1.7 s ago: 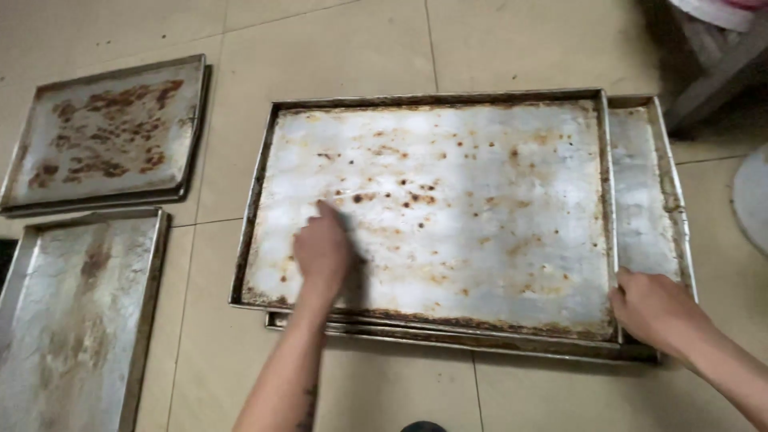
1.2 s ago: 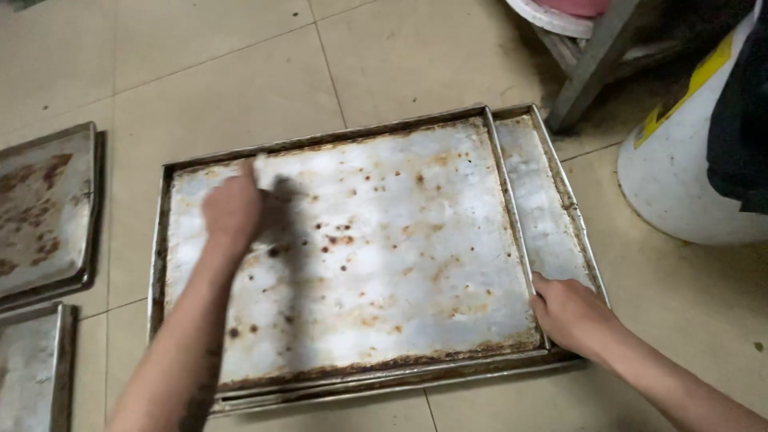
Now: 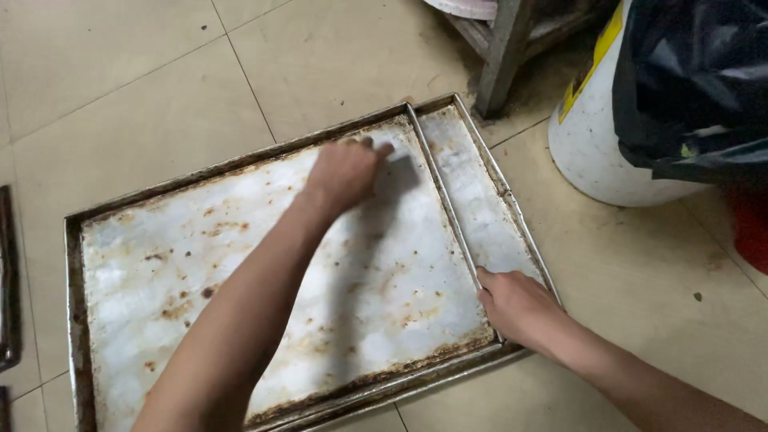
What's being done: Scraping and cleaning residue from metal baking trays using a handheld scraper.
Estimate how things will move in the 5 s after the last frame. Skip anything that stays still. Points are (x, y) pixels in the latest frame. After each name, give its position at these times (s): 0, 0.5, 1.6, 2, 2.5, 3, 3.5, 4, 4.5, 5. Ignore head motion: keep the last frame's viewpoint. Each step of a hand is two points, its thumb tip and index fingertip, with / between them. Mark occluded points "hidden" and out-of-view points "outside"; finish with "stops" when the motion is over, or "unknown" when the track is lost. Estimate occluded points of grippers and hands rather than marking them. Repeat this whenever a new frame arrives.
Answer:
white plastic scraper: (377, 151) (439, 290) (392, 314) (262, 329) (405, 299) (391, 276) (471, 106) outside outside (745, 153)
metal baking tray with small brown specks: (270, 276) (275, 271) (251, 265) (244, 266) (237, 268) (231, 266) (247, 229) stops
white bucket with black trash liner: (660, 96) (660, 96) (660, 96) (660, 96) (660, 96) (660, 96) (660, 96) (718, 36) (724, 71) (646, 93)
left hand: (369, 173)/(386, 155) (430, 298)/(446, 275) (382, 322)/(392, 296) (274, 336)/(236, 312) (413, 312)/(391, 286) (389, 274)/(379, 254) (465, 101)/(443, 85) outside (706, 51)/outside (658, 162)/(767, 151)
right hand: (482, 296)/(474, 278) (481, 293)/(469, 271) (430, 313)/(431, 289) (434, 315)/(426, 290) (440, 318)/(428, 294) (449, 313)/(437, 291) (678, 113)/(664, 87) (720, 111)/(693, 88) outside (561, 253)/(538, 233)

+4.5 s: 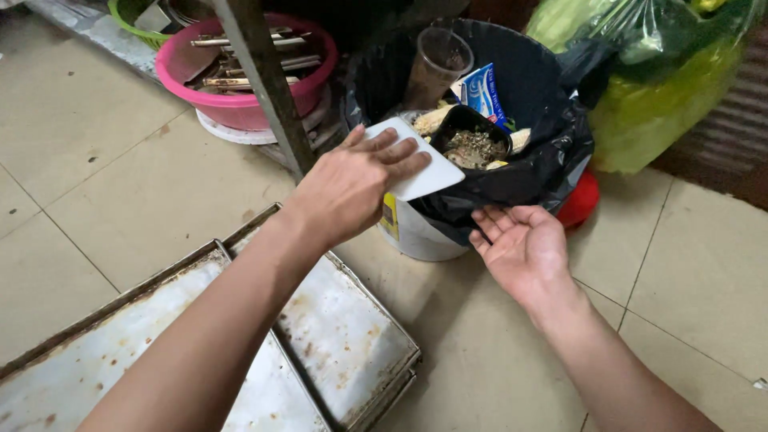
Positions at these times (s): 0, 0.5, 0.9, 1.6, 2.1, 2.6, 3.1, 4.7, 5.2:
white plastic scraper: (410, 161) (421, 224) outside (180, 424) (288, 388) outside (291, 390) hidden outside
metal baking tray with small brown specks: (144, 372) (144, 372) (144, 372) outside (139, 427) outside outside outside outside
white bucket with black trash liner: (462, 138) (437, 157) stops
left hand: (378, 173)/(425, 159) (382, 244)/(433, 218) outside outside/(167, 416) (283, 394)/(264, 374) outside (298, 392)/(267, 377) unknown
right hand: (519, 206)/(517, 212) (380, 316)/(365, 305) (319, 383)/(324, 359) (339, 383)/(330, 364) (343, 378)/(332, 369) (336, 395)/(323, 374) (346, 391)/(326, 373) outside outside

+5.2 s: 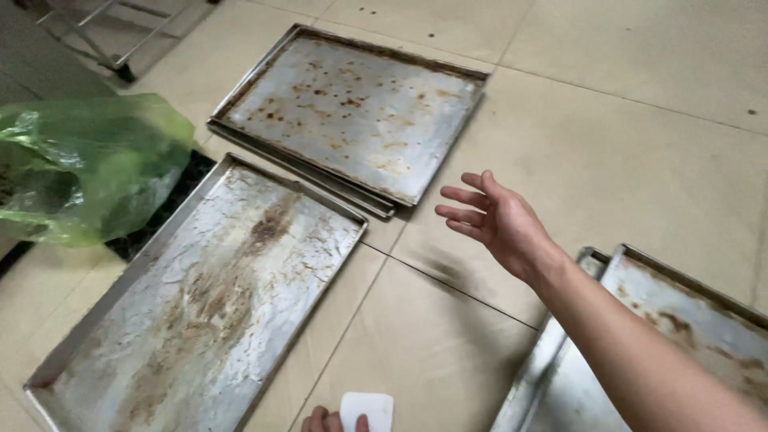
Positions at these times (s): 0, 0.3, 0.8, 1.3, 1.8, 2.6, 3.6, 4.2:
white plastic scraper: (366, 414) (351, 431) (413, 395) (531, 422) outside outside outside (655, 384)
metal baking tray with brown smudges: (684, 348) (684, 348) outside outside outside outside outside outside
left hand: (367, 413)/(342, 417) (354, 418)/(324, 420) (404, 383)/(387, 385) (534, 430)/(518, 398) outside outside/(591, 422) outside (653, 376)/(638, 378)
right hand: (490, 171)/(463, 178) (755, 374)/(705, 355) outside outside outside outside outside outside

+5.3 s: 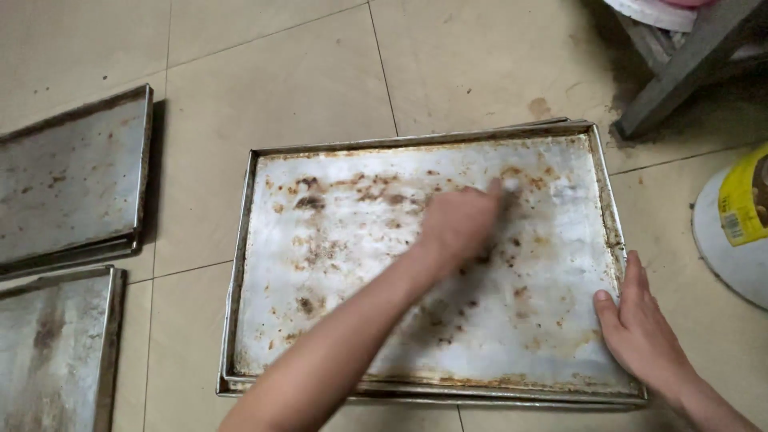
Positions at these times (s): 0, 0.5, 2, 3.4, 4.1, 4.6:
white plastic scraper: (504, 194) (358, 153) (551, 165) (206, 312) (432, 284) (524, 261)
metal baking tray with brown smudges: (426, 264) (413, 260) (420, 254) (402, 256) (390, 252) (383, 255)
left hand: (488, 203)/(483, 191) (361, 169)/(353, 164) (535, 169)/(549, 169) (209, 310)/(187, 296) (440, 287)/(419, 254) (515, 257)/(520, 250)
right hand: (603, 296)/(635, 260) (592, 302)/(627, 264) (588, 303)/(609, 267) (598, 348)/(594, 323) (592, 346)/(586, 321) (601, 369)/(595, 368)

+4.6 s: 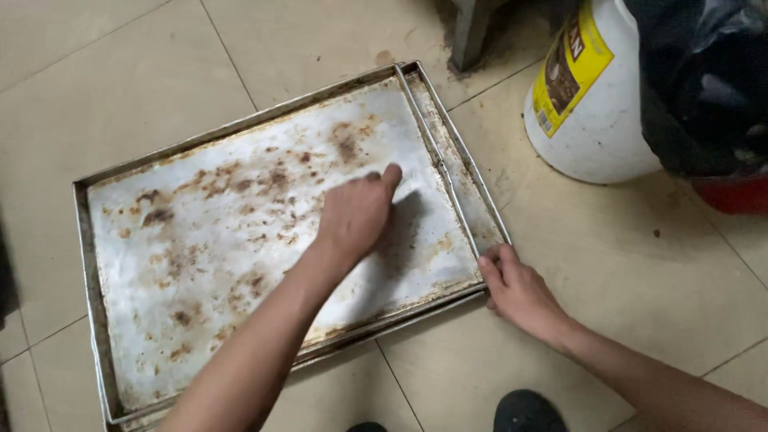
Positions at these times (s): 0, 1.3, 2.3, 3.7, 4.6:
white plastic scraper: (394, 194) (461, 255) (362, 210) (435, 236) outside
metal baking tray with brown smudges: (270, 234) (261, 233) (283, 220) (277, 230) (290, 207)
left hand: (383, 193)/(388, 185) (459, 259)/(458, 258) (354, 213)/(355, 208) (446, 234)/(453, 218) outside
right hand: (483, 263)/(486, 266) (488, 269)/(468, 301) (476, 272)/(450, 296) (509, 241)/(468, 268) (475, 252)/(448, 282)

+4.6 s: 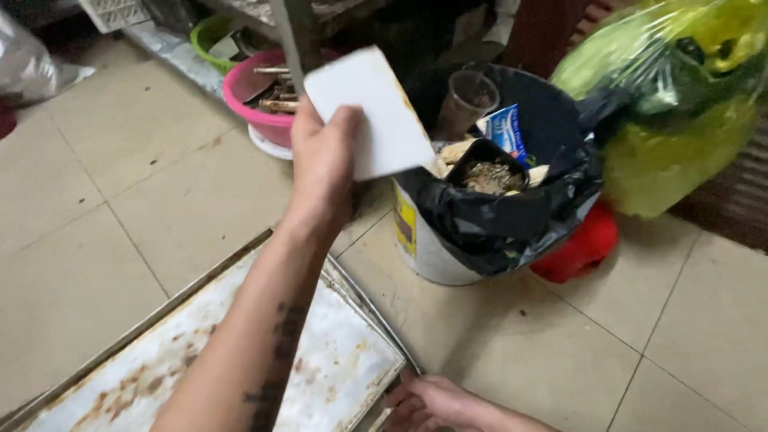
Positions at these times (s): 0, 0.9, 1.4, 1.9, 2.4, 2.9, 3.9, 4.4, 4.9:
white plastic scraper: (370, 114) (303, 152) outside outside outside outside outside outside outside
metal baking tray with brown smudges: (228, 366) (231, 400) (240, 386) (175, 369) outside outside stops
metal baking tray with dark rusty streaks: (376, 302) (376, 302) (376, 302) (376, 302) (376, 302) (376, 302) (204, 428) outside outside
left hand: (352, 119)/(339, 87) (287, 190)/(283, 143) outside outside outside outside outside outside outside
right hand: (403, 369)/(388, 406) (391, 321)/(396, 301) (385, 306)/(390, 314) (299, 269)/(314, 280) outside outside (338, 369)/(348, 376) (292, 366)/(297, 371) (54, 389)/(75, 394)

